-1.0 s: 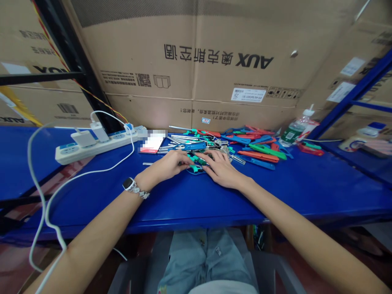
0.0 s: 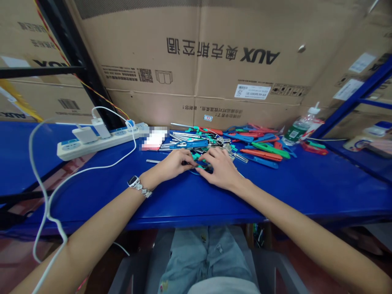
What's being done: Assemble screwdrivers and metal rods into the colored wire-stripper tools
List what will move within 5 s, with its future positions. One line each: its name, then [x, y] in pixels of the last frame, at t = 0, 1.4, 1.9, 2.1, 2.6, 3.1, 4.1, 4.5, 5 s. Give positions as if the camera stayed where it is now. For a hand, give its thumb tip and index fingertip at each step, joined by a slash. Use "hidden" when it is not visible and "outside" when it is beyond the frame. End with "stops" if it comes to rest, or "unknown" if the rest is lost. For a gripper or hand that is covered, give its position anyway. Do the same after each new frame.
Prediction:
left hand: [196, 166]/[197, 169] [194, 169]/[194, 168] [192, 167]/[192, 168] [192, 167]/[191, 170] [195, 171]/[195, 168] [196, 171]/[196, 171] [190, 170]/[197, 169] [189, 164]/[195, 160] [166, 139]/[175, 139]
right hand: [198, 168]/[199, 163] [201, 171]/[198, 170] [203, 172]/[199, 167] [203, 172]/[200, 169] [202, 172]/[201, 170] [203, 171]/[204, 169] [204, 168]/[207, 167] [206, 160]/[209, 159] [188, 148]/[186, 144]

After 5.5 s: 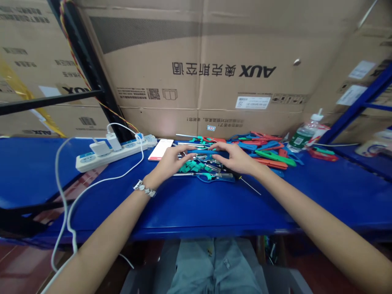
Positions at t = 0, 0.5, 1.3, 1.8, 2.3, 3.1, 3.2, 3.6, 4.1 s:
blue lighter-shaped tool body with metal tube: [206, 176] [206, 176] [208, 179] [213, 178] [214, 177] [210, 170] [209, 169] [201, 184] [195, 177]
blue plastic cover half: [203, 152] [209, 171] [208, 175] [214, 175] [217, 176] [212, 170] [212, 168] [203, 187] [195, 180]
left hand: [195, 155]/[197, 151] [199, 159]/[199, 164] [205, 177]/[204, 171] [212, 183]/[208, 175] [211, 182]/[208, 174] [193, 151]/[181, 168] [201, 156]/[191, 172] [208, 150]/[209, 162] [205, 149]/[203, 158]
right hand: [213, 156]/[207, 151] [216, 179]/[211, 170] [212, 182]/[208, 173] [217, 180]/[216, 174] [216, 171]/[219, 175] [208, 167]/[215, 174] [209, 165]/[216, 174] [197, 165]/[205, 178] [203, 161]/[206, 174]

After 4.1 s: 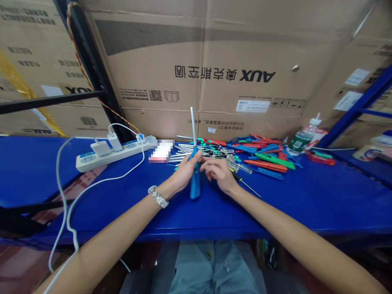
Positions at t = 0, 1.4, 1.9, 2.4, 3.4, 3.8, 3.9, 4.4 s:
blue lighter-shaped tool body with metal tube: [195, 178] [189, 165] [190, 164] [190, 164] [197, 164] [197, 167] stops
blue plastic cover half: [196, 181] [189, 165] [189, 164] [190, 164] [197, 164] [197, 167] stops
small teal plastic collar: hidden hidden [218, 158] [230, 144] [206, 156] [203, 163] stops
left hand: [206, 150]/[204, 159] [199, 162]/[196, 159] [196, 163]/[193, 162] [196, 164]/[193, 166] [202, 165]/[199, 165] [200, 168]/[197, 167] stops
right hand: [204, 163]/[206, 176] [209, 162]/[211, 164] [212, 160]/[216, 161] [231, 141]/[232, 145] [206, 153]/[211, 158] [203, 158]/[207, 161] [203, 161]/[206, 161] [202, 157]/[208, 161]

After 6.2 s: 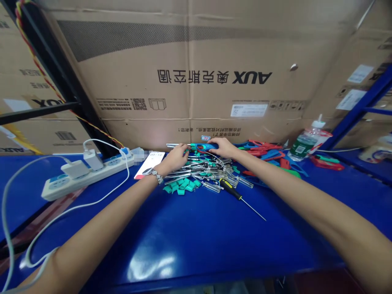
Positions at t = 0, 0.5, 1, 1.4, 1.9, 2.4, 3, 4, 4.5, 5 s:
blue lighter-shaped tool body with metal tube: [205, 147] [205, 148] [216, 153] [216, 153] [216, 153] [216, 153] hidden hidden hidden hidden
blue plastic cover half: [206, 147] [206, 148] [215, 152] [215, 152] [215, 152] hidden hidden hidden hidden hidden
green casing half with trigger guard: [280, 171] [280, 171] [280, 171] [265, 165] [269, 164] [268, 164] [204, 199] [205, 202] [205, 207] [204, 209]
green plastic cover half: hidden hidden hidden hidden [267, 161] [265, 161] [198, 188] [198, 174] [217, 172] [202, 152]
left hand: [188, 151]/[191, 150] [190, 151]/[192, 152] [204, 165]/[204, 167] [236, 163]/[236, 163] [260, 167]/[260, 163] [250, 162]/[250, 159] [187, 199]/[188, 178] [182, 185]/[183, 173] [195, 214]/[195, 202] [184, 171]/[186, 170]
right hand: [210, 151]/[206, 146] [211, 149]/[206, 144] [226, 164]/[221, 163] [261, 168]/[257, 163] [265, 167]/[259, 163] [264, 167]/[260, 156] [206, 194]/[199, 183] [211, 179]/[211, 179] [218, 178]/[217, 174] [203, 156]/[203, 153]

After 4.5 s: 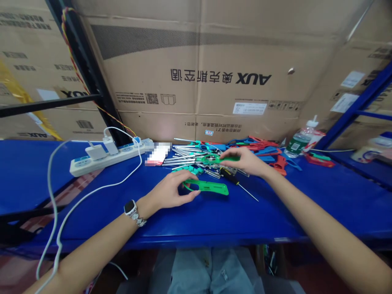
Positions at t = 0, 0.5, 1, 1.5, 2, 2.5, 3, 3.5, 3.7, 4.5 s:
green plastic cover half: [218, 159] [205, 145] [207, 150] stops
thin black rod with wire: hidden hidden hidden [200, 151] [203, 148] [203, 148] [203, 146] [202, 141] stops
left hand: [199, 191]/[199, 182] [189, 159]/[191, 158] [193, 154]/[194, 154] [197, 152]/[197, 152] [199, 152]/[198, 151] [198, 151]/[197, 150] [195, 149]/[195, 149] [196, 145]/[195, 144] stops
right hand: [219, 164]/[218, 162] [206, 149]/[206, 146] [206, 154]/[206, 155] [207, 152]/[207, 152] [209, 146]/[207, 146] [210, 158]/[213, 155] [216, 156]/[214, 154] [213, 146]/[212, 148] [214, 141]/[212, 143] [214, 140]/[215, 141]

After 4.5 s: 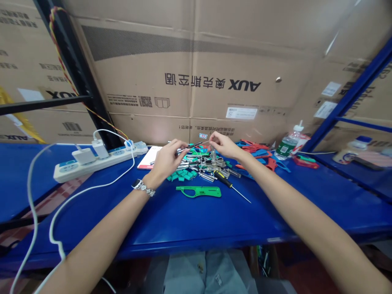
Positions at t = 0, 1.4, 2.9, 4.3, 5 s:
thin black rod with wire: [195, 145] [197, 159] [197, 163] [198, 160] [198, 158]
left hand: [189, 149]/[188, 149] [191, 160]/[190, 158] [189, 160]/[189, 163] [194, 162]/[194, 162] [194, 161]/[193, 160]
right hand: [208, 143]/[209, 144] [204, 159]/[205, 166] [201, 167]/[198, 164] [205, 160]/[202, 157] [207, 158]/[210, 163]

